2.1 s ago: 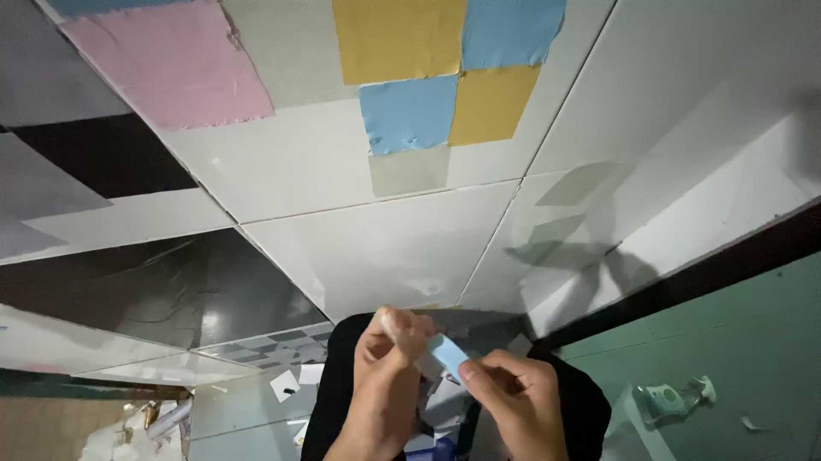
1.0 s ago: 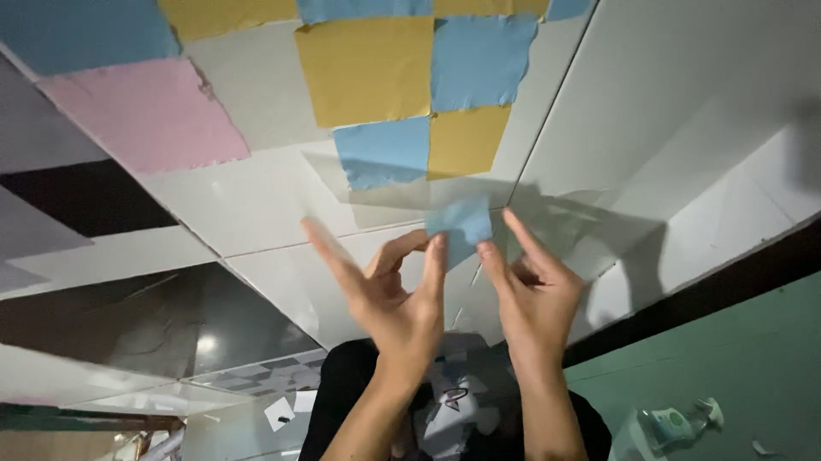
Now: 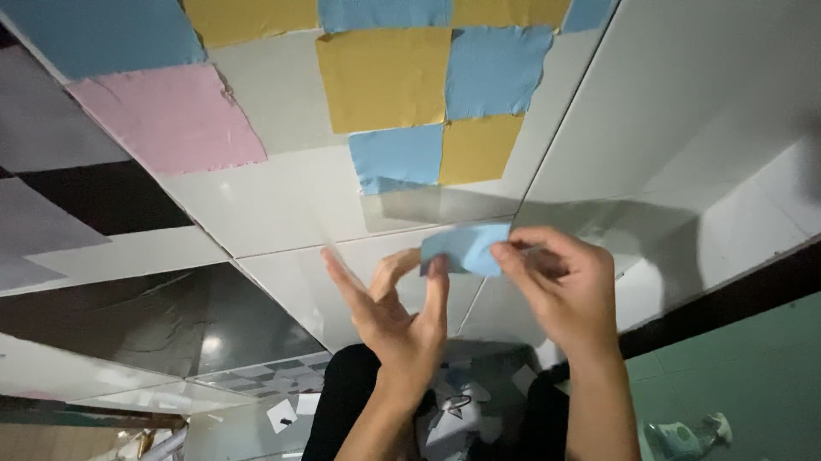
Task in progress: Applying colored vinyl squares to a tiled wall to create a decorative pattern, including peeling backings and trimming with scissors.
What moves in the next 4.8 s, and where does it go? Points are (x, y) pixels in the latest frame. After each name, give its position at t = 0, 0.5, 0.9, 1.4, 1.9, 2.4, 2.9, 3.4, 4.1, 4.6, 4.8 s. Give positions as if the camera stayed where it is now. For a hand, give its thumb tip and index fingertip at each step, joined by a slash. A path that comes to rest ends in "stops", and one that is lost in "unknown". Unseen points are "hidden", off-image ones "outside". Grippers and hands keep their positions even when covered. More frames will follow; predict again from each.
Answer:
light blue vinyl square: (467, 248) (458, 211) (455, 205) (460, 207) (469, 204) (457, 202) (438, 215) stops
translucent beige vinyl square: (353, 250) (349, 214) (345, 188) (357, 183) (366, 180) (352, 181) (285, 311) (201, 360) (16, 285) outside outside
translucent backing film: hidden (488, 251) (486, 251) (490, 255) (486, 264) (483, 272) (449, 296) (342, 426) (237, 358) (221, 325) (213, 327)
left hand: (438, 272)/(322, 250) (415, 217)/(313, 205) (415, 210)/(316, 198) (423, 203)/(326, 191) (429, 205)/(342, 186) (418, 206)/(332, 185) (320, 314)/(290, 298) (273, 363)/(220, 313) (99, 268)/(99, 279) (67, 236)/(76, 257) (72, 231)/(69, 258)
right hand: (498, 255)/(503, 244) (488, 208)/(494, 207) (487, 196)/(492, 198) (486, 196)/(494, 199) (455, 208)/(506, 207) (478, 188)/(506, 214) (420, 235)/(483, 251) (321, 354)/(324, 342) (207, 260)/(230, 258) (193, 232)/(217, 235) (184, 226)/(209, 236)

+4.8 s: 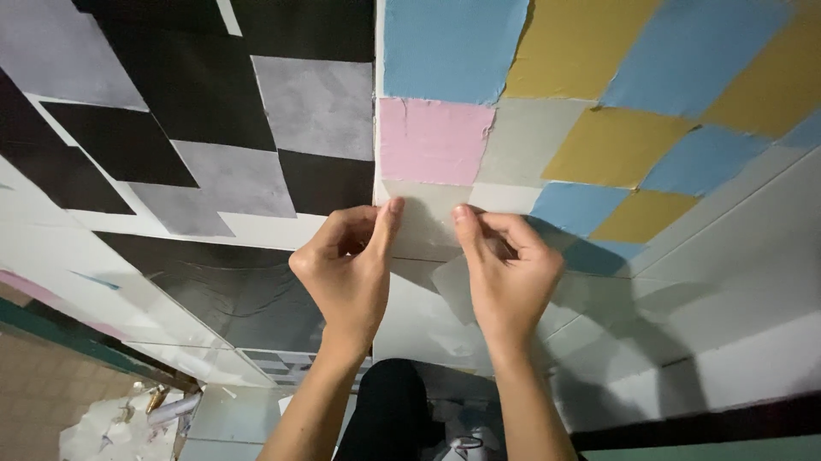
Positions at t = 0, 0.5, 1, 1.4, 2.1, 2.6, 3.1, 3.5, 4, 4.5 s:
translucent beige vinyl square: (427, 218) (424, 210) (424, 198) stops
translucent backing film: (453, 288) (450, 274) (468, 281) (497, 302) (490, 271) (497, 251) (488, 251) (483, 250) (477, 255) (477, 322)
left hand: (394, 198)/(385, 215) (402, 183)/(384, 216) (394, 199)/(368, 234) (420, 249)/(414, 218) (461, 271)/(457, 273) (466, 240)/(452, 239) (459, 234)/(452, 244) (453, 238)/(450, 247) (448, 236)/(439, 255) (407, 341)/(405, 352)
right hand: (457, 213)/(465, 224) (450, 189)/(467, 230) (445, 225)/(488, 242) (486, 313)/(525, 264) (500, 295)/(567, 237) (509, 252)/(529, 252) (505, 240)/(523, 245) (503, 243)/(515, 248) (500, 248)/(514, 253) (472, 309)/(479, 309)

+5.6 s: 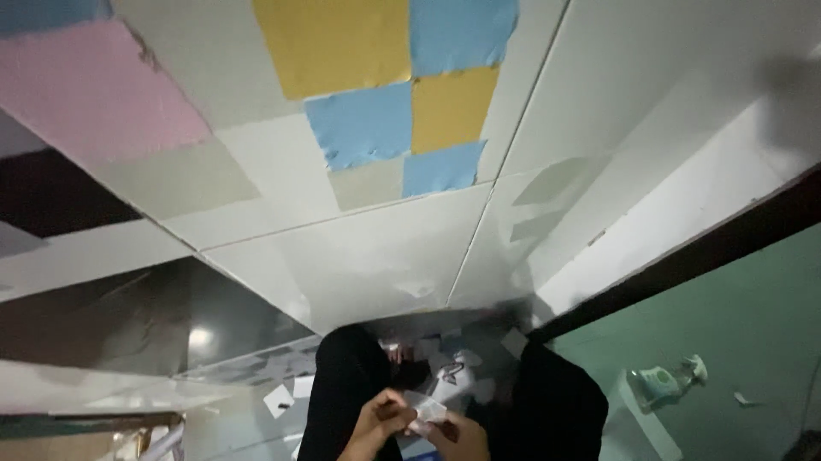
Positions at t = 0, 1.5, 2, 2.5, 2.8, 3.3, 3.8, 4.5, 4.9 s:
translucent backing film: (425, 410) (533, 286) hidden hidden hidden hidden hidden hidden hidden
left hand: (408, 420)/(403, 412) (230, 421)/(248, 405) (232, 419)/(242, 409) (235, 415)/(244, 406) (237, 416)/(247, 405) (237, 413)/(248, 404) (237, 411)/(248, 402) (237, 417)/(247, 406) (238, 418)/(248, 406)
right hand: (427, 429)/(430, 433) (523, 286)/(528, 275) (403, 329)/(423, 306) (408, 332)/(417, 306) (412, 334)/(419, 310) (410, 331)/(419, 308) (411, 316)/(413, 319) (419, 318)/(410, 313) (421, 311)/(415, 312)

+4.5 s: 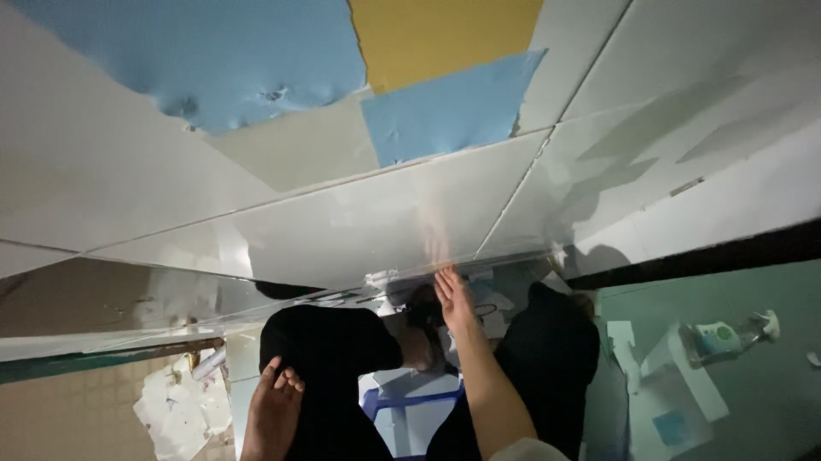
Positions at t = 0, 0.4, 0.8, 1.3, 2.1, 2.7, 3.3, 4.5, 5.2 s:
left hand: (270, 371)/(279, 360) (271, 373)/(281, 361) (273, 375)/(282, 364) (275, 371)/(285, 361) (272, 378)/(282, 363) (275, 376)/(288, 364) (274, 376)/(287, 364) (278, 376)/(289, 364) (286, 383)/(290, 364)

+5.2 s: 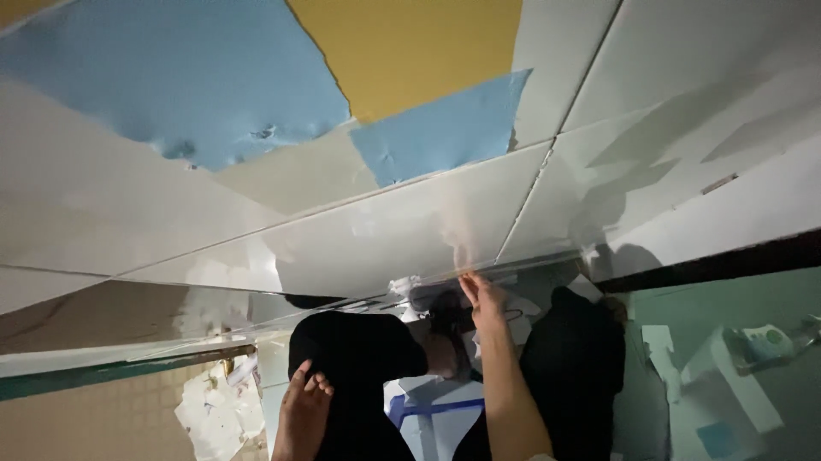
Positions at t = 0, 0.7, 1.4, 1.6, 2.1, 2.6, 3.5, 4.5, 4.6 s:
light blue vinyl square: hidden hidden hidden hidden hidden hidden (434, 322) (405, 448) (411, 445)
translucent backing film: hidden hidden hidden hidden hidden hidden (455, 317) (413, 420) (407, 420)
left hand: (309, 380)/(313, 362) (306, 374)/(316, 361) (305, 368)/(317, 353) (306, 366)/(317, 355) (306, 362)/(317, 349) (307, 362)/(317, 350) (385, 371)/(402, 356) (386, 426)/(393, 426) (389, 436)/(393, 417)
right hand: (475, 273)/(471, 273) (483, 278)/(478, 277) (480, 262)/(477, 273) (482, 263)/(476, 268) (479, 266)/(471, 265) (479, 272)/(472, 274) (461, 348)/(455, 339) (430, 420)/(429, 405) (432, 419)/(430, 403)

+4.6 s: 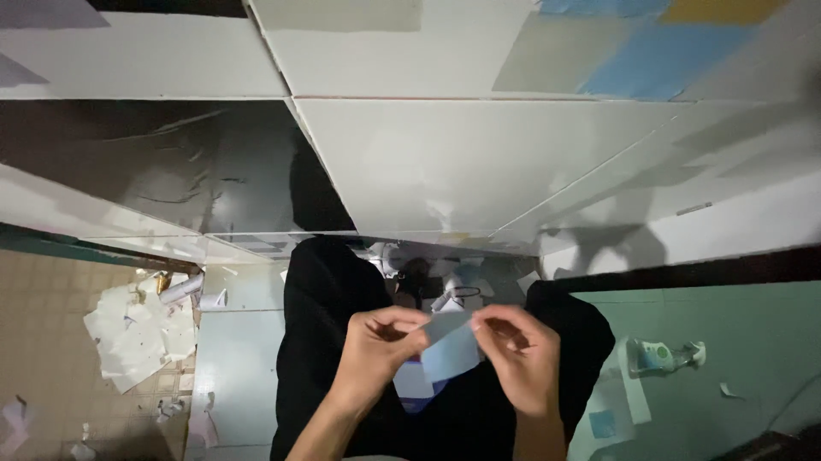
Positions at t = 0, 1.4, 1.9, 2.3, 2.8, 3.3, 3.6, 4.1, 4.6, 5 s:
light blue vinyl square: (450, 348) (480, 344) (447, 313) (403, 303) (445, 238) (445, 169) (456, 105) (456, 98) (458, 87) (457, 89)
translucent backing film: (449, 328) (511, 299) (633, 212) outside hidden hidden hidden hidden hidden hidden
left hand: (430, 339)/(434, 324) (446, 367)/(455, 367) (414, 330)/(421, 316) (402, 320)/(388, 312) (436, 268)/(393, 236) (407, 190)/(402, 174) (421, 98)/(410, 120) (419, 82)/(407, 99) (422, 69)/(406, 101) (425, 69)/(401, 105)
right hand: (473, 330)/(475, 316) (545, 297)/(538, 299) outside (806, 98)/outside (484, 261)/(484, 227) (482, 183)/(537, 128) (500, 94)/(577, 69) (503, 77)/(587, 63) (511, 65)/(580, 74) (510, 60)/(579, 81)

